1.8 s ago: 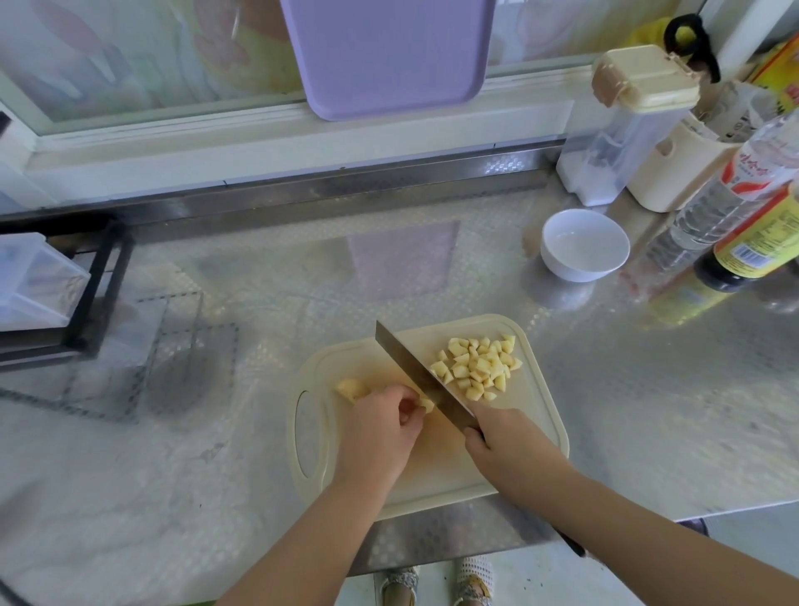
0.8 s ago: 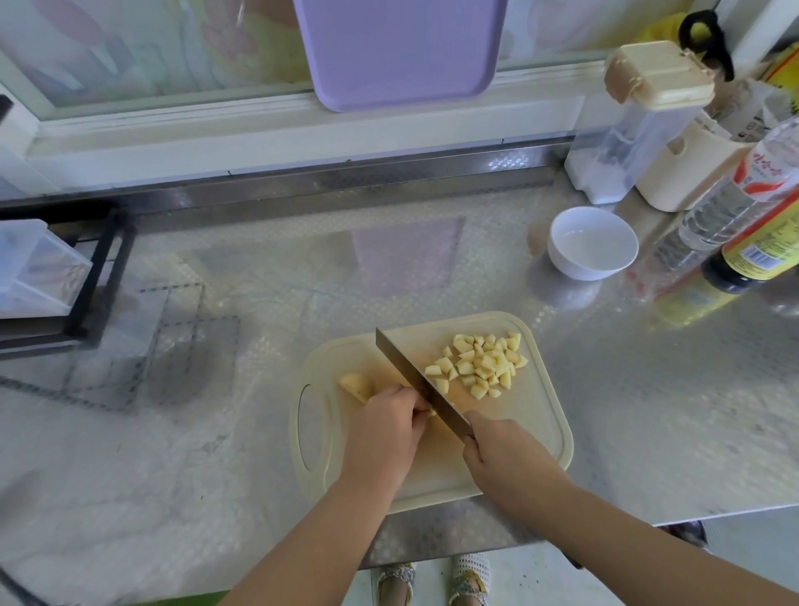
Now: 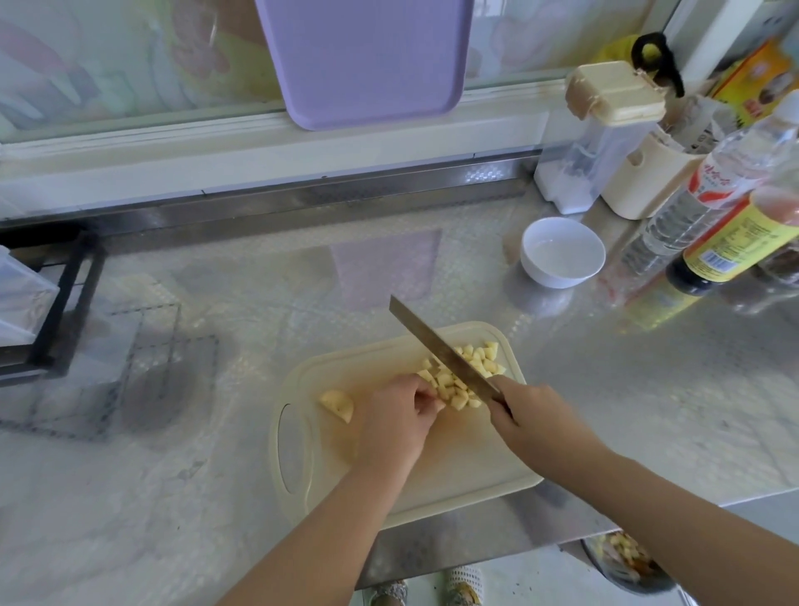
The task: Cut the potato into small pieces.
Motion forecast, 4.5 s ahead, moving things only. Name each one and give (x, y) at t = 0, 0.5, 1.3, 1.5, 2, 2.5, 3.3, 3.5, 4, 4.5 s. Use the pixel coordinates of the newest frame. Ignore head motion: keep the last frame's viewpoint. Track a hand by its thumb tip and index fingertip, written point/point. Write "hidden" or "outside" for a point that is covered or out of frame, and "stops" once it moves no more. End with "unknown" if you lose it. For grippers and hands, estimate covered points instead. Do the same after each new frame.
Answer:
kitchen knife with black handle: (474, 380) (484, 401) (502, 393) (498, 391) (471, 379) (416, 413) (438, 408) (440, 405) (437, 416) (431, 415)
peeled potato chunk: hidden (372, 459) (372, 459) (372, 459) (372, 459) (373, 460) (403, 415) (395, 411) stops
left hand: (437, 402)/(435, 398) (470, 377)/(471, 358) (463, 353)/(468, 349) (456, 379)/(462, 379) (369, 305)/(387, 297) (389, 467)/(388, 437) (414, 424)/(406, 396) (405, 420)/(394, 392) (408, 410)/(395, 400) (410, 408)/(394, 393)
right hand: (489, 400)/(488, 411) (493, 408)/(492, 401) (511, 400)/(508, 389) (515, 400)/(512, 390) (492, 396)/(484, 396) (430, 432)/(421, 435) (450, 428)/(454, 439) (453, 420)/(457, 439) (451, 434)/(447, 436) (448, 435)/(449, 441)

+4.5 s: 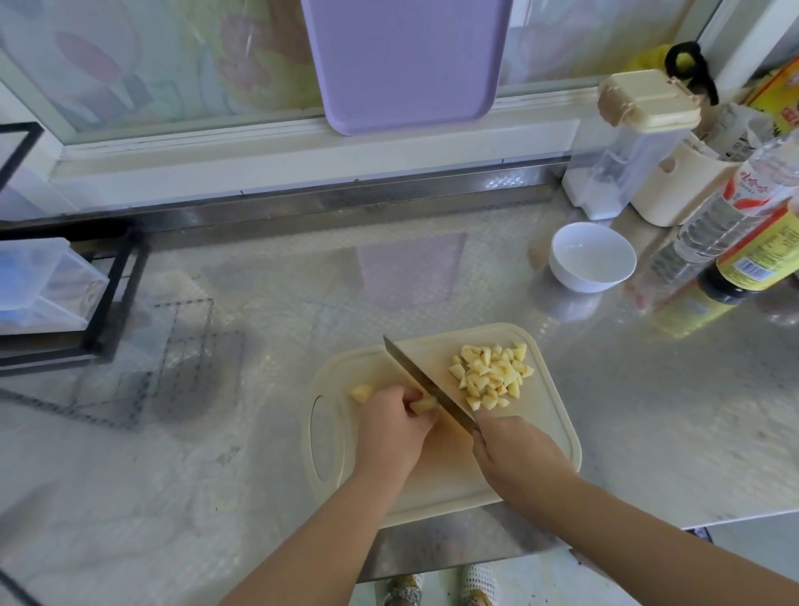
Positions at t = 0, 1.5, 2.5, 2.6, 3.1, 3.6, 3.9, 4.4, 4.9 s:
kitchen knife with black handle: (457, 412) (504, 407) (472, 413) (473, 413) (468, 411) (462, 410) (474, 403) (468, 415) (462, 417)
left hand: (436, 405)/(421, 390) (435, 332)/(457, 325) (429, 416)/(430, 396) (428, 414)/(428, 395) (430, 411)/(426, 393) (431, 414)/(426, 399) (435, 414)/(427, 401) (435, 409)/(426, 398) (436, 410)/(425, 406)
right hand: (474, 432)/(475, 439) (511, 418)/(499, 407) (488, 426)/(481, 435) (489, 426)/(483, 433) (488, 426)/(484, 430) (484, 430)/(481, 433) (490, 419)/(490, 433) (485, 433)/(483, 440) (479, 433)/(477, 440)

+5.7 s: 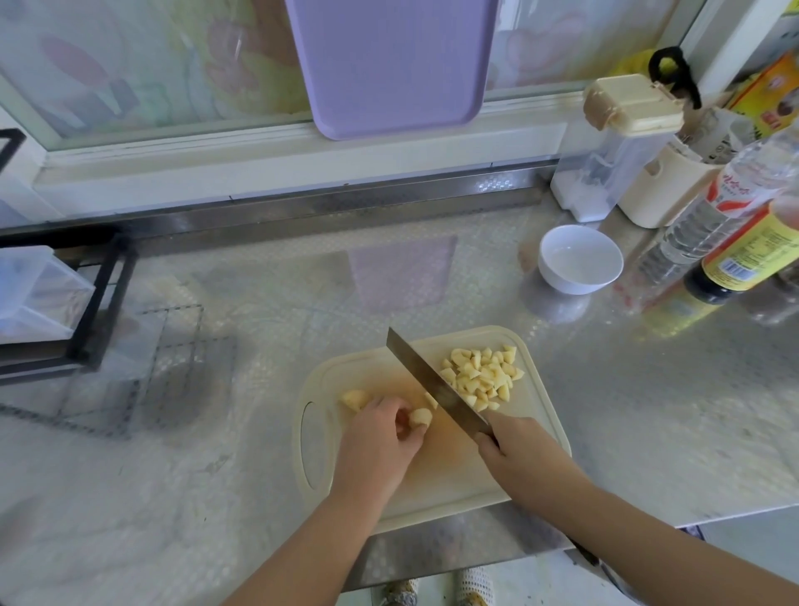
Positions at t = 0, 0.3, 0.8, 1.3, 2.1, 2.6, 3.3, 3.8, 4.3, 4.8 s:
kitchen knife with black handle: (463, 414) (459, 422) (452, 424) (451, 424) (465, 417) (455, 423) (442, 430) (436, 424) (453, 420) (458, 435)
peeled potato chunk: (419, 417) (420, 413) (420, 416) (419, 421) (427, 410) (418, 426) (414, 425) (413, 426) (425, 434) (427, 439)
left hand: (426, 424)/(416, 413) (430, 421)/(416, 419) (425, 419)/(416, 422) (426, 422)/(418, 420) (430, 419)/(423, 417) (412, 418)/(413, 412) (408, 412)/(408, 423) (408, 414)/(410, 412) (420, 445)/(423, 434) (433, 440)/(427, 439)
right hand: (478, 433)/(482, 453) (472, 443)/(477, 464) (466, 440)/(466, 454) (465, 441)/(464, 447) (479, 437)/(483, 457) (472, 440)/(471, 454) (455, 444)/(457, 460) (451, 439)/(452, 448) (466, 438)/(465, 451) (471, 456)/(475, 473)

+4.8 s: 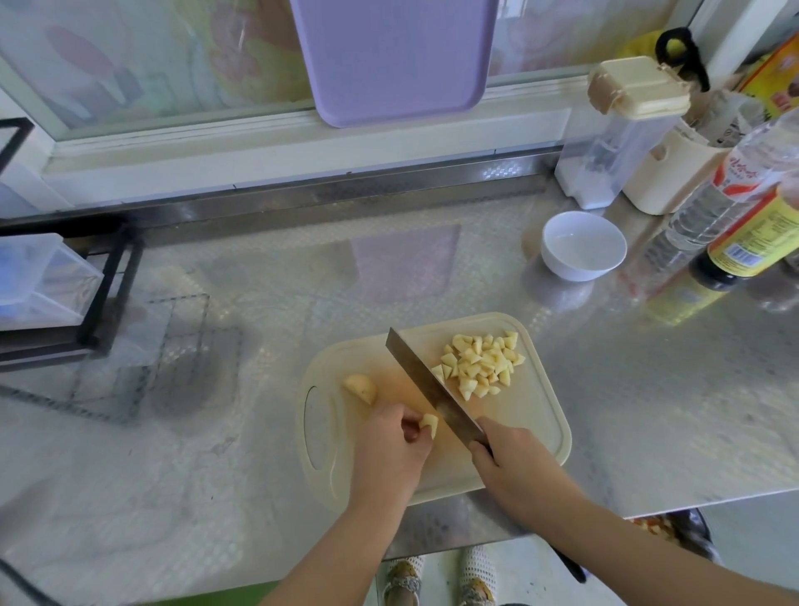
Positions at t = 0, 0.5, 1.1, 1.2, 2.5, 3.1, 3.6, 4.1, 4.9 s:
kitchen knife with black handle: (459, 420) (455, 427) (458, 414) (459, 412) (458, 411) (446, 417) (447, 411) (448, 416) (443, 418)
peeled potato chunk: (428, 424) (428, 427) (414, 410) (413, 407) (414, 408) (417, 410) (412, 416) (417, 409) (417, 412)
left hand: (434, 424)/(429, 424) (430, 425)/(428, 424) (402, 402)/(411, 392) (406, 403)/(410, 391) (416, 407)/(412, 399) (415, 409)/(412, 402) (414, 421)/(407, 415) (417, 416)/(411, 411) (419, 416)/(413, 417)
right hand: (472, 440)/(475, 457) (467, 448)/(472, 466) (473, 432)/(473, 443) (473, 430)/(475, 448) (474, 427)/(481, 444) (461, 433)/(467, 447) (460, 426)/(461, 433) (463, 434)/(467, 448) (456, 436)/(458, 443)

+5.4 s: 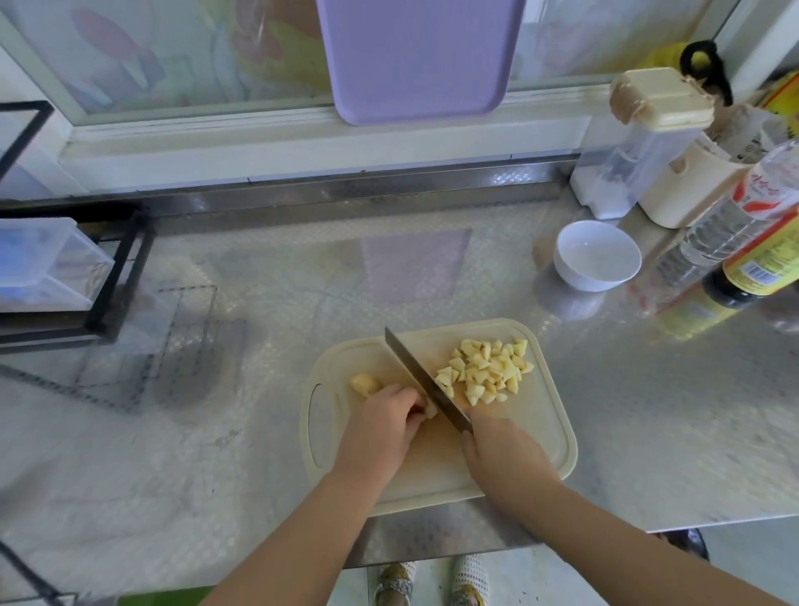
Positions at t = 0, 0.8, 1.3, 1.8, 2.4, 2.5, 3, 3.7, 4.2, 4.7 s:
kitchen knife with black handle: (454, 414) (453, 420) (446, 421) (468, 413) (508, 394) (510, 398) (515, 405) (435, 414) (474, 395) (442, 401)
peeled potato wedge: (365, 385) (365, 385) (365, 385) (365, 385) (365, 385) (365, 385) (365, 385) (368, 391) (406, 394) (407, 395)
left hand: (428, 413)/(425, 408) (428, 413)/(423, 407) (428, 415)/(423, 411) (435, 403)/(428, 400) (433, 348)/(439, 339) (472, 375)/(479, 372) (475, 350)/(494, 354) (365, 402)/(380, 373) (415, 400)/(409, 379) (404, 401)/(401, 391)
right hand: (469, 430)/(464, 430) (463, 437)/(464, 446) (467, 447)/(463, 449) (479, 435)/(478, 447) (519, 407)/(513, 397) (523, 409)/(514, 398) (532, 409)/(520, 405) (442, 429)/(440, 437) (480, 414)/(478, 421) (456, 419)/(461, 435)

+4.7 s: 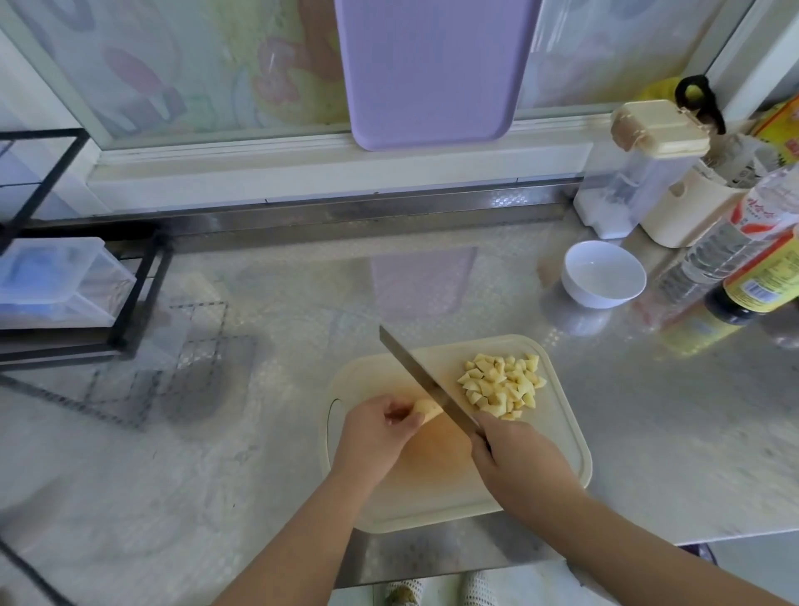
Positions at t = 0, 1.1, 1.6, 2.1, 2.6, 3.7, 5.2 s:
kitchen knife with black handle: (459, 415) (441, 424) (442, 418) (459, 404) (469, 392) (469, 419) (455, 426)
peeled potato wedge: (424, 410) (425, 409) (422, 413) (376, 398) hidden (428, 423) (431, 416)
left hand: (421, 415)/(417, 405) (425, 419)/(415, 412) (432, 428)/(420, 410) (386, 406)/(384, 380) (402, 350)/(436, 353) (431, 433)/(428, 412) (440, 426)/(428, 420)
right hand: (473, 433)/(479, 449) (460, 448)/(458, 452) (455, 434)/(453, 443) (469, 420)/(478, 442) (463, 403)/(448, 403) (482, 436)/(483, 451) (477, 451)/(469, 448)

